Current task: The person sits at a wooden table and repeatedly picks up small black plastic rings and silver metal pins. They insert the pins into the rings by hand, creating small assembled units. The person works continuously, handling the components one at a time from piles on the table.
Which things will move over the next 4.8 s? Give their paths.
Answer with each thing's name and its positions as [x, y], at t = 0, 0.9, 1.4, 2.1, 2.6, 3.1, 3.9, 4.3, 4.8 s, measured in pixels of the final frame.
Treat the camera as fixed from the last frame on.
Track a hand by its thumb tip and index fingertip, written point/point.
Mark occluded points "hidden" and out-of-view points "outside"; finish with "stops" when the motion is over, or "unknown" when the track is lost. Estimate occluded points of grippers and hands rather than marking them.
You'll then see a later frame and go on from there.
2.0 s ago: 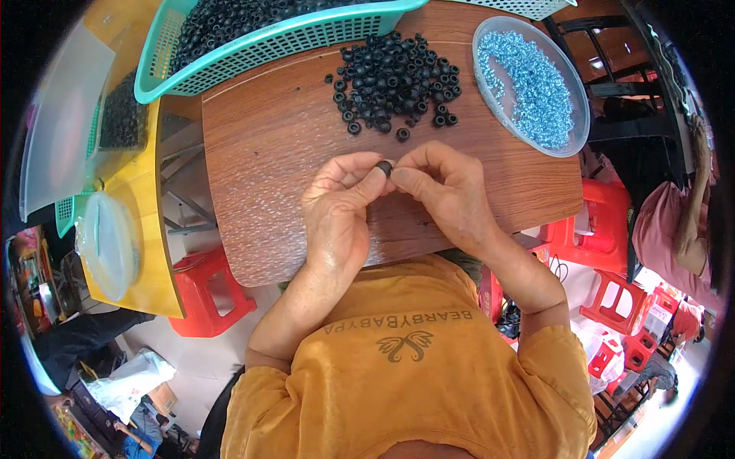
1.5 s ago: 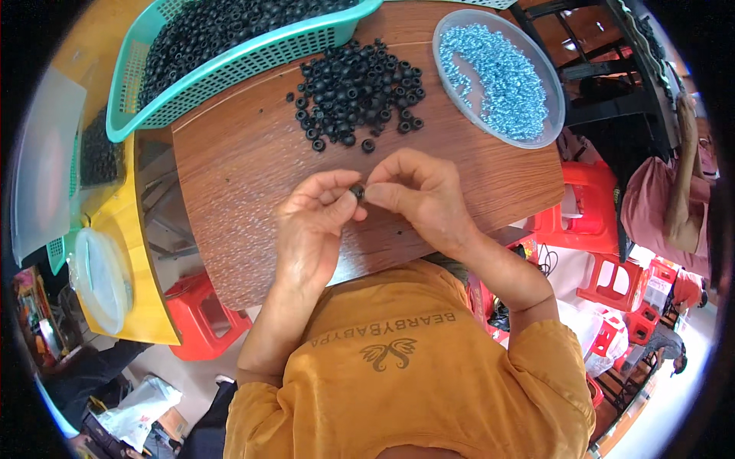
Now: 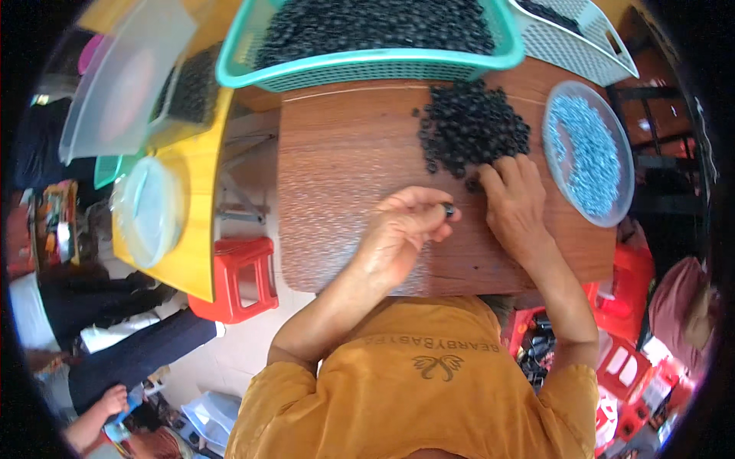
black plastic ring: [448, 210] [458, 222] [461, 224] [460, 223] [457, 219] [456, 218] [457, 209] stops
small black plastic cap: hidden [468, 228] [469, 226] [468, 223] [461, 221] [463, 218] [462, 209] stops
left hand: [439, 207]/[444, 198] [452, 226]/[453, 209] [456, 231]/[455, 213] [457, 226]/[456, 214] [447, 218]/[447, 208] [450, 220]/[448, 209] [455, 209]/[451, 199] [452, 207]/[448, 196] [439, 206]/[439, 195]
right hand: [492, 187]/[486, 179] [476, 235]/[477, 221] [473, 234]/[478, 228] [475, 229]/[481, 218] [471, 233]/[476, 214] [472, 225]/[478, 215] [463, 216]/[473, 207] [461, 215]/[470, 190] [463, 216]/[469, 193]

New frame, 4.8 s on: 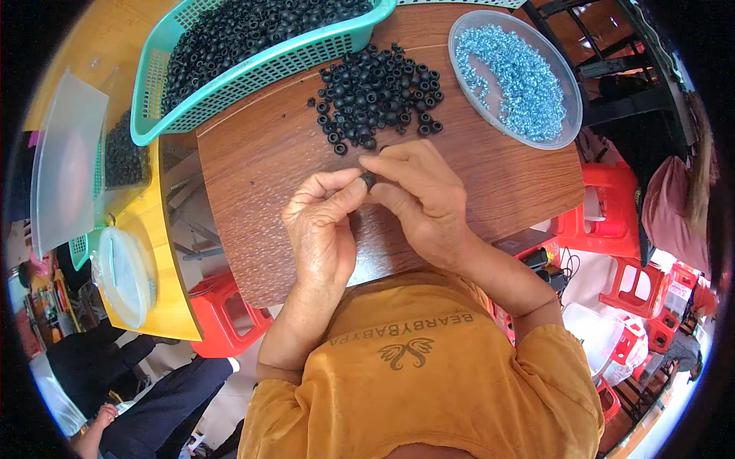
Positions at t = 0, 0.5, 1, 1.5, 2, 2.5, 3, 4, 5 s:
black plastic ring: [367, 180] [372, 182] [371, 181] [371, 182] [375, 183] [392, 167] hidden hidden hidden
small black plastic cap: [371, 180] [377, 178] [376, 179] [377, 178] [378, 184] [395, 168] hidden hidden hidden
black plastic ring: [340, 148] [340, 148] [340, 148] [340, 148] [340, 148] [340, 148] [336, 154] [389, 199] [396, 201]
left hand: [354, 186]/[350, 175] [365, 188]/[359, 180] [367, 190]/[356, 178] [366, 189]/[358, 179] [366, 189]/[356, 178] [361, 188]/[355, 163] [341, 168]/[331, 152] [382, 204]/[373, 195] [391, 202]/[390, 191]
right hand: [380, 188]/[374, 164] [387, 181]/[378, 168] [389, 183]/[388, 171] [388, 183]/[387, 173] [384, 193]/[387, 173] [400, 175]/[402, 153] outside [397, 204]/[397, 193] [494, 95]/[492, 78]

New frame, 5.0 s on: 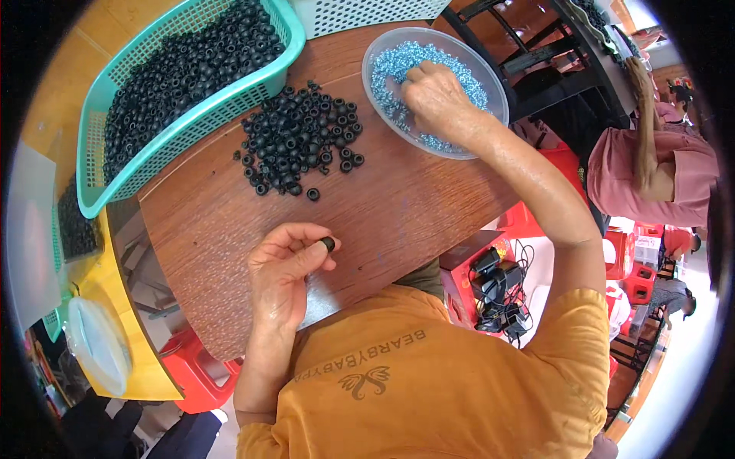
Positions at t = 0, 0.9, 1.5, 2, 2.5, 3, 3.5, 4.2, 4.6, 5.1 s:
black plastic ring: [327, 243] [321, 228] [317, 231] [325, 245] [309, 233] [302, 225] [305, 231] [305, 234] [303, 234] [306, 228]
small silvery-blue pin: hidden [331, 214] [319, 229] [329, 244] [313, 231] [305, 222] [307, 229] hidden hidden hidden
left hand: [323, 245]/[321, 234] [312, 226]/[316, 217] [311, 233]/[308, 220] [322, 249]/[316, 237] [303, 236]/[301, 224] [298, 230]/[291, 217] [300, 233]/[295, 222] [308, 240]/[297, 225] [308, 238]/[298, 220] [302, 233]/[298, 216]
right hand: [415, 113]/[411, 96] [338, 211]/[330, 202] [331, 224]/[322, 218] [338, 230]/[336, 216] [333, 175]/[338, 178] [323, 241]/[328, 230] [329, 235]/[326, 224] [327, 230]/[327, 229] [324, 231]/[321, 229] [323, 233]/[312, 218]

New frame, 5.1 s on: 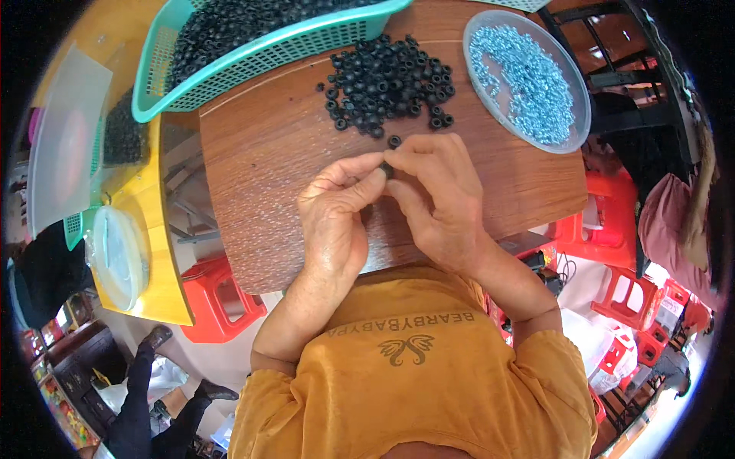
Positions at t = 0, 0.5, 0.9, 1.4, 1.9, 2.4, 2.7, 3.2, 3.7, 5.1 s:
black plastic ring: [386, 170] [400, 173] [406, 170] [409, 172] [416, 153] [420, 161] [403, 164] [399, 169] stops
small black plastic cap: [389, 171] [404, 172] [409, 169] [412, 170] [410, 167] [408, 165] [407, 163] [404, 167] [406, 176] [401, 174]
left hand: [377, 175]/[377, 158] [393, 177]/[392, 164] [403, 176]/[402, 165] [407, 175]/[398, 147] [412, 161]/[402, 133] [416, 166]/[406, 138] [396, 172]/[387, 152] [396, 179]/[388, 162] stops
right hand: [401, 180]/[396, 159] [409, 179]/[408, 157] [417, 177]/[411, 158] [417, 177]/[412, 154] [421, 167]/[419, 143] [425, 169]/[424, 151] [420, 166]/[419, 154] [416, 170]/[422, 159] [418, 186]/[424, 168] [412, 184]/[413, 167]

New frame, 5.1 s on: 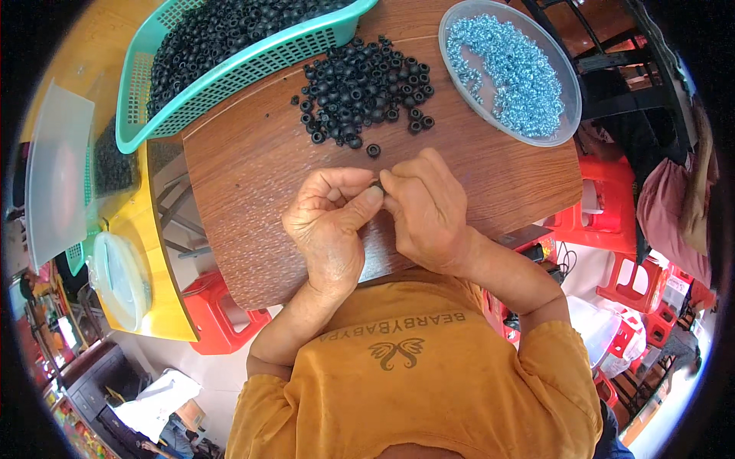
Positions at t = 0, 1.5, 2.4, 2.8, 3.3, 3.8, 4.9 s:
left hand: [375, 190]/[361, 176] [380, 204]/[369, 185] [369, 192]/[353, 174] [368, 191]/[349, 174] [361, 183]/[347, 164] [353, 180]/[363, 172] [362, 190]/[366, 177]
right hand: [394, 194]/[391, 178] [401, 194]/[408, 187] [385, 203]/[385, 175] [382, 198]/[385, 180] [379, 191]/[383, 176] [377, 193]/[381, 172] [389, 195]/[384, 179]

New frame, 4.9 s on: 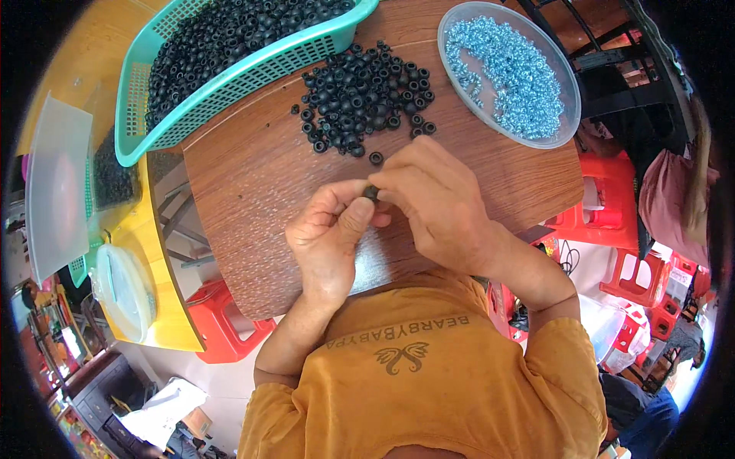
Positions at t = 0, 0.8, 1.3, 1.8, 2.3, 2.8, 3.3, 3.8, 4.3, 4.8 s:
black plastic ring: [376, 158] [376, 158] [376, 158] [376, 158] [376, 158] [376, 158] [386, 161] [398, 165] [411, 169] [407, 174]
left hand: [367, 199]/[370, 186] [369, 199]/[365, 176] [376, 199]/[362, 185] [367, 199]/[366, 184] [364, 201]/[368, 196] [330, 186]/[326, 170] [394, 174]/[388, 161] [395, 179]/[383, 172] [403, 180]/[407, 163] [394, 184]/[393, 165]
right hand: [393, 203]/[388, 188] [385, 195]/[384, 187] [383, 193]/[386, 182] [377, 209]/[381, 179] [379, 210]/[388, 204] [462, 47]/[458, 30] outside [470, 107]/[466, 96] [421, 184]/[423, 175] [424, 187]/[417, 175]

